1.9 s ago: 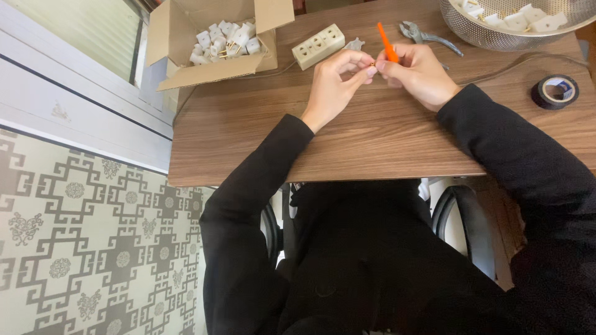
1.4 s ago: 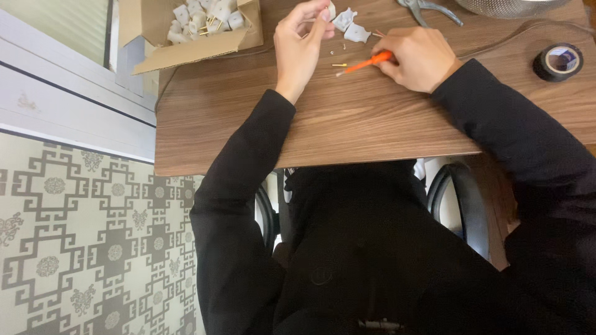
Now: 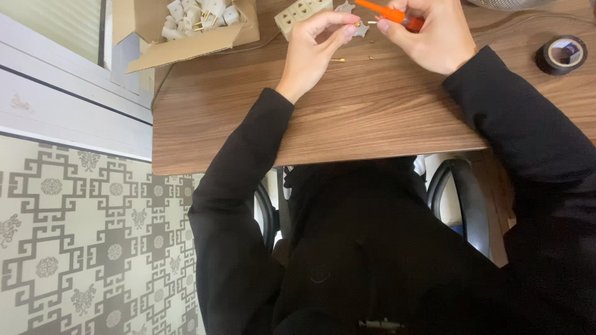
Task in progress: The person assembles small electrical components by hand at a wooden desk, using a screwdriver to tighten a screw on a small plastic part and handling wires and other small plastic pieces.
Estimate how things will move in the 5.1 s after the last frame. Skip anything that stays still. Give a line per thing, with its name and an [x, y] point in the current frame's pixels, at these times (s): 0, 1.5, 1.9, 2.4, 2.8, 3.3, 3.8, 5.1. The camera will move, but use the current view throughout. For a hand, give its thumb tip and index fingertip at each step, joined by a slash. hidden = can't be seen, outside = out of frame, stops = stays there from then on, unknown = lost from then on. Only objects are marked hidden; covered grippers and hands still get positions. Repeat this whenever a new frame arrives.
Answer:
orange screwdriver: [387, 13] [379, 10] [384, 4] outside outside [394, 10] outside [385, 0]
brass plug pin: [354, 24] [344, 22] [342, 18] [339, 14] [354, 29] [353, 28] [344, 22] hidden
gray-brown electrical cord: [489, 30] [480, 46] [480, 43] stops
left hand: [355, 28]/[359, 22] [360, 28]/[358, 15] [347, 16]/[346, 15] [346, 16]/[352, 9] [361, 39]/[365, 33] [361, 38]/[372, 33] [352, 27]/[360, 16] [355, 29]/[354, 19]
right hand: [380, 21]/[388, 26] [365, 23]/[371, 29] [371, 19]/[378, 24] [380, 11]/[387, 14] [384, 7]/[393, 9] [373, 24]/[368, 30] [381, 12]/[370, 9] [377, 17]/[383, 22]

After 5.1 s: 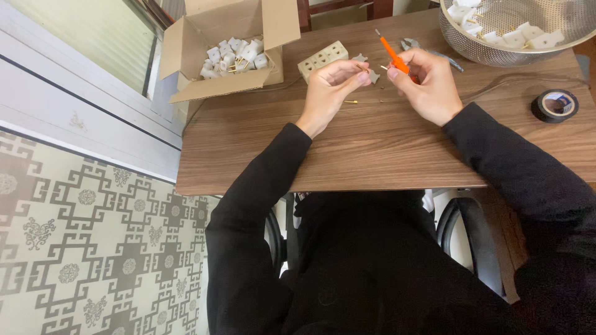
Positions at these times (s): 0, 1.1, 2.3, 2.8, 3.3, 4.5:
orange screwdriver: [394, 57] [388, 69] [386, 61] stops
left hand: [368, 78]/[368, 70] [371, 81]/[373, 75] [377, 83]/[380, 76] [375, 85]/[379, 78] [377, 84]/[383, 80] [374, 81]/[379, 70]
right hand: [387, 69]/[392, 73] [382, 78]/[383, 80] [385, 75]/[382, 76] [380, 79]/[378, 79] [383, 72]/[378, 73] [377, 76]/[379, 70]

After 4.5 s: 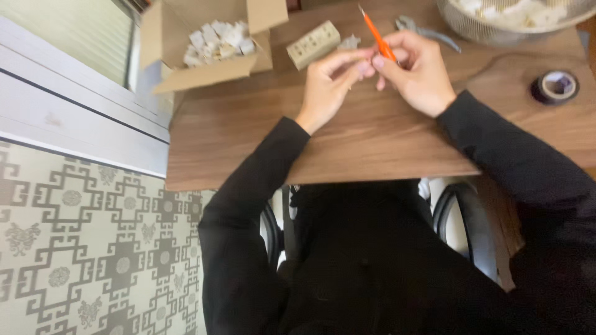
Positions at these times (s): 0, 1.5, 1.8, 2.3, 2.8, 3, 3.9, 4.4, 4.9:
orange screwdriver: [381, 43] [387, 65] [381, 65] [374, 54] [407, 70] [395, 76] [396, 68] [397, 79] [397, 73]
brass plug pin: hidden [356, 70] [357, 70] [352, 64] [353, 57] [350, 53] [346, 50] [363, 56] hidden
left hand: [368, 65]/[373, 52] [369, 74]/[367, 65] [370, 74]/[367, 68] [367, 69]/[367, 63] [363, 64]/[363, 63] [365, 58]/[365, 60] [358, 53]/[359, 49] [365, 67]/[367, 68] [380, 69]/[377, 68]
right hand: [371, 60]/[373, 53] [374, 67]/[383, 61] [368, 73]/[377, 66] [369, 69]/[370, 58] [373, 65]/[378, 54] [369, 68]/[373, 56] [373, 67]/[372, 65] [365, 65]/[367, 50] [369, 59]/[368, 56]

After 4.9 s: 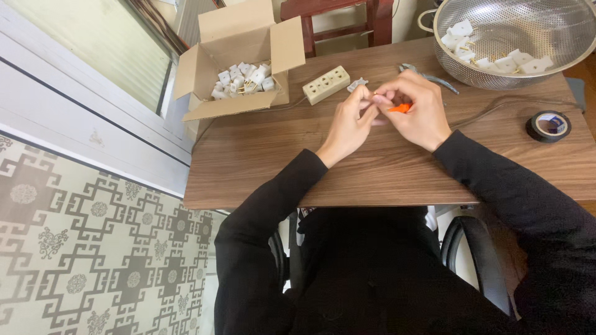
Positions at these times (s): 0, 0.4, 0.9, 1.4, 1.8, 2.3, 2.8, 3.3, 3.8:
orange screwdriver: [401, 109] [405, 100] [409, 97] [419, 90] [419, 93] [418, 95] [407, 103] [410, 103] [417, 102]
left hand: [386, 106]/[383, 104] [386, 102]/[383, 101] [386, 103]/[383, 96] [390, 102]/[390, 91] [384, 102]/[389, 95] [384, 103]/[391, 97] [376, 95]/[379, 86] stops
right hand: [376, 97]/[376, 94] [380, 97]/[382, 92] [382, 94]/[382, 90] [388, 88]/[390, 84] [386, 90]/[391, 91] [386, 92]/[389, 92] [378, 97]/[388, 93] [381, 93]/[391, 90] [385, 90]/[393, 92]

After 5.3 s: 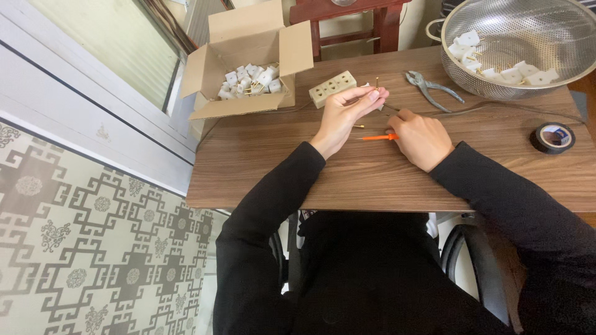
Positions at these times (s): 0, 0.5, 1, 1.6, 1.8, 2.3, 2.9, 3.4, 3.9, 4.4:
orange screwdriver: [384, 138] [380, 144] [419, 114] [415, 114] [415, 112] [408, 122] [409, 118] [402, 124] [396, 129] [400, 128]
brass plug pin: [377, 83] [376, 81] [381, 90] [387, 94] stops
gray-brown electrical cord: [461, 112] [462, 114] [482, 115] [481, 117] [481, 118] [476, 118] stops
left hand: [378, 93]/[379, 86] [377, 93]/[378, 86] [380, 106]/[386, 99] [386, 109]/[391, 103] stops
right hand: [398, 137]/[396, 131] [390, 143]/[390, 135] [391, 104]/[398, 106] [393, 99]/[396, 102] [390, 102]/[397, 103] [395, 99]/[395, 102] [393, 99]/[395, 104] [394, 100]/[393, 101] [398, 102]/[393, 101] [402, 103]/[396, 104]

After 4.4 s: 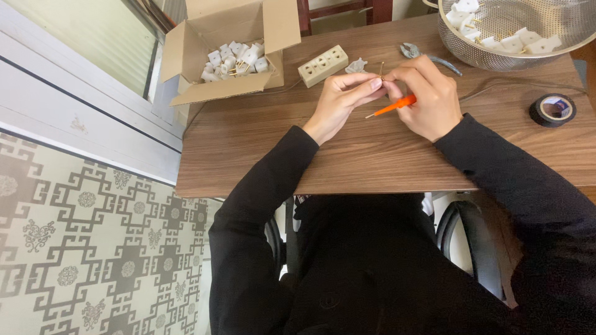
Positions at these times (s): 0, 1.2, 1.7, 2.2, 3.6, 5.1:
orange screwdriver: [395, 106] [398, 103] [425, 69] [422, 53] [412, 58] [402, 71]
brass plug pin: [382, 70] [380, 68] [369, 60] [362, 56] [353, 50] [354, 50]
gray-brown electrical cord: [475, 93] [472, 95] [413, 101] [413, 96] [409, 91] [394, 88]
left hand: [378, 85]/[386, 79] [376, 83]/[384, 77] [366, 75]/[375, 70] [361, 71]/[370, 65] [352, 64]/[360, 59] [353, 66]/[363, 60]
right hand: [397, 78]/[390, 80] [389, 76]/[388, 74] [400, 66]/[411, 55] [423, 54]/[424, 52] [415, 56]/[414, 57] [399, 71]/[400, 66]

